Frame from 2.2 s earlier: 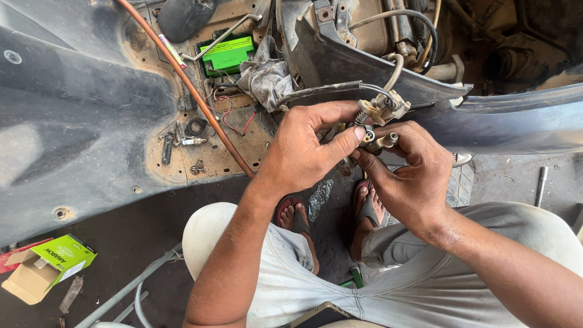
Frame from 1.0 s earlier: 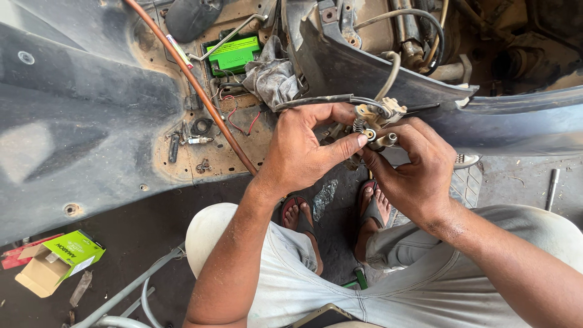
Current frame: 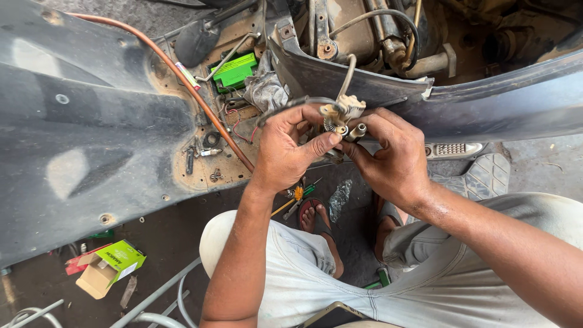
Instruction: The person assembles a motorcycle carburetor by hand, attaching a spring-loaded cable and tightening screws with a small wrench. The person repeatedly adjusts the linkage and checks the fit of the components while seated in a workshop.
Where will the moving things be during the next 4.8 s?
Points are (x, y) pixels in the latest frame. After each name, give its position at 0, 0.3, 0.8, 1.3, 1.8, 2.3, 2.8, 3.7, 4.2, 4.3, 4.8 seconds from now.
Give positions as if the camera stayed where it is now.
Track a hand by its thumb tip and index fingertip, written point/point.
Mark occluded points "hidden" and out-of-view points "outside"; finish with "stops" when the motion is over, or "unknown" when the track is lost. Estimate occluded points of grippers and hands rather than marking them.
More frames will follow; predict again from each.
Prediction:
metal carburetor with spring and cable: (339, 126) (337, 122) (332, 124) (333, 131) (329, 134) stops
left hand: (338, 139)/(334, 124) (327, 133)/(328, 115) (326, 135)/(325, 118) (328, 149)/(328, 128) (324, 149)/(324, 125) (325, 144)/(318, 131) (329, 144)/(318, 135) (328, 144)/(323, 125) (326, 147)/(321, 127) (325, 147)/(320, 125) (327, 146)/(325, 126)

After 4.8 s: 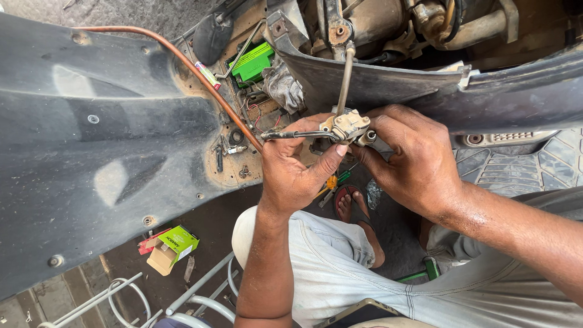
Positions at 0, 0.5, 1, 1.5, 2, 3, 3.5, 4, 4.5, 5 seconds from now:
metal carburetor with spring and cable: (344, 132) (345, 131) (330, 119) (322, 118) (319, 119) (330, 125) (326, 128) (317, 134) (330, 129) (328, 126)
left hand: (344, 147)/(341, 124) (344, 147)/(334, 132) (326, 140)/(320, 120) (323, 136)/(315, 115) (325, 138)/(312, 113) (334, 149)/(321, 99) (338, 144)/(323, 94) (345, 144)/(310, 82) (351, 147)/(326, 96) (340, 148)/(320, 88)
right hand: (356, 149)/(363, 127) (361, 146)/(366, 129) (342, 140)/(341, 118) (337, 138)/(337, 115) (338, 135)/(338, 115) (334, 132)/(340, 109) (333, 200)/(331, 192) (319, 168)/(317, 155) (325, 167)/(321, 150) (336, 125)/(319, 78)

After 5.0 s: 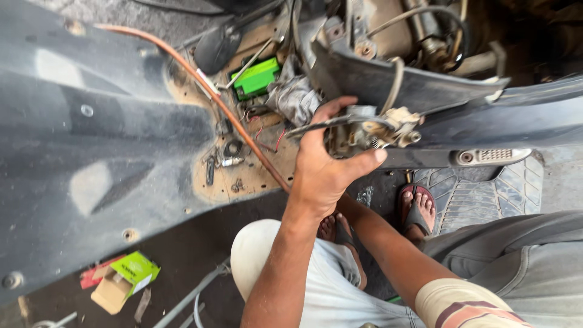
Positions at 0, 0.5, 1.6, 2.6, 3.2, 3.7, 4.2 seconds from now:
thin L-shaped metal wrench: hidden hidden (468, 172) (450, 175) (442, 180) (461, 193) (463, 194)
left hand: (383, 153)/(357, 98) (394, 148)/(369, 85) (383, 160)/(362, 102) (382, 164)/(357, 105) (381, 163)/(358, 106) (382, 165)/(358, 107) (384, 166)/(358, 107)
right hand: (374, 133)/(371, 84) (352, 178)/(356, 172) (448, 167)/(456, 156) (429, 174)/(434, 159) (421, 172)/(427, 164) (436, 180)/(444, 178) (446, 188)/(462, 182)

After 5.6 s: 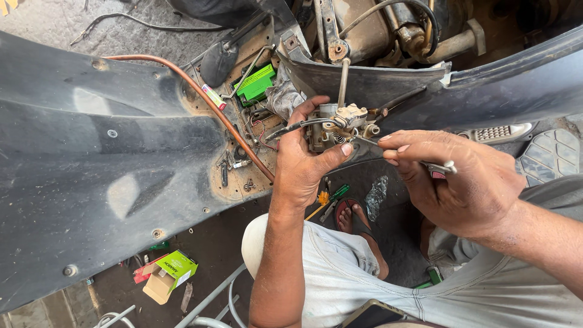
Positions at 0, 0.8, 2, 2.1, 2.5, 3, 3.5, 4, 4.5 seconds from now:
metal carburetor with spring and cable: (339, 127) (339, 128) (337, 131) (336, 131) (337, 129) (342, 125) (347, 119) (341, 133) (345, 142)
thin L-shaped metal wrench: (406, 156) (420, 158) (431, 145) (432, 149) (417, 159) (507, 136) (393, 97) (364, 111) (367, 113)
left hand: (352, 150)/(328, 100) (350, 151)/(327, 101) (349, 149)/(324, 100) (350, 148)/(324, 101) (350, 150)/(324, 101) (350, 148)/(328, 99) (349, 140)/(331, 100) (352, 138)/(339, 102) (347, 147)/(343, 112)
right hand: (390, 153)/(406, 148) (397, 151)/(430, 155) (400, 143)/(411, 131) (396, 146)/(413, 132) (384, 152)/(400, 142) (455, 113)/(444, 114) (358, 118)/(351, 82) (356, 145)/(344, 102) (366, 140)/(348, 111)

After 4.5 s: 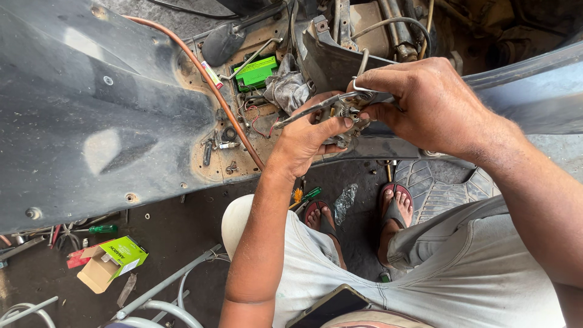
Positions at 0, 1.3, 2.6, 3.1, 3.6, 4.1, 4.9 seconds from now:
thin L-shaped metal wrench: (372, 91) (377, 102) (374, 104) (372, 108) (375, 109) (372, 111) (377, 102)
left hand: (345, 123)/(342, 98) (352, 132)/(338, 102) (355, 131)/(335, 96) (356, 131)/(337, 96) (353, 130)/(338, 93) stops
right hand: (366, 115)/(357, 86) (383, 115)/(367, 91) (377, 119)/(365, 94) (375, 124)/(362, 99) (379, 122)/(367, 97) (375, 125)/(362, 99) (379, 116)/(367, 91)

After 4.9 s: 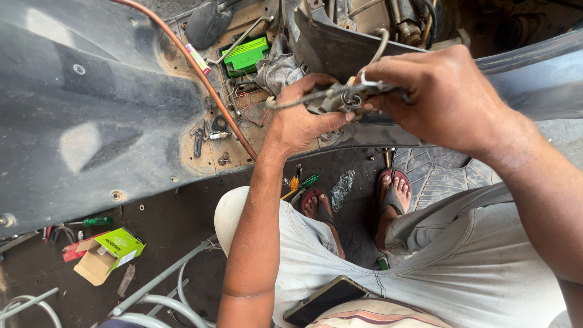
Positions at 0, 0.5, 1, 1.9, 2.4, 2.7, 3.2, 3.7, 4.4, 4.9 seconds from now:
metal carburetor with spring and cable: (341, 100) (351, 100) (349, 96) (348, 100) (348, 99) (355, 102) (360, 94) (361, 88) (353, 97) (347, 97)
thin L-shaped metal wrench: (377, 86) (421, 53) (400, 74) (388, 82) (388, 64) (399, 66) (424, 41) (435, 32) (418, 46) (415, 57)
left hand: (349, 121)/(335, 85) (355, 136)/(349, 82) (351, 116)/(341, 78) (357, 113)/(345, 81) (350, 113)/(350, 77) (333, 69)/(346, 94) (319, 77)/(333, 87) (314, 76)/(337, 72) (305, 78)/(334, 82) (303, 72)/(330, 78)
right hand: (379, 102)/(367, 74) (389, 83)/(391, 52) (388, 102)/(384, 63) (388, 105)/(382, 73) (374, 98)/(386, 61) (386, 98)/(387, 64) (395, 81)/(395, 50) (395, 71)/(401, 48) (389, 82)/(391, 55) (384, 85)/(382, 58)

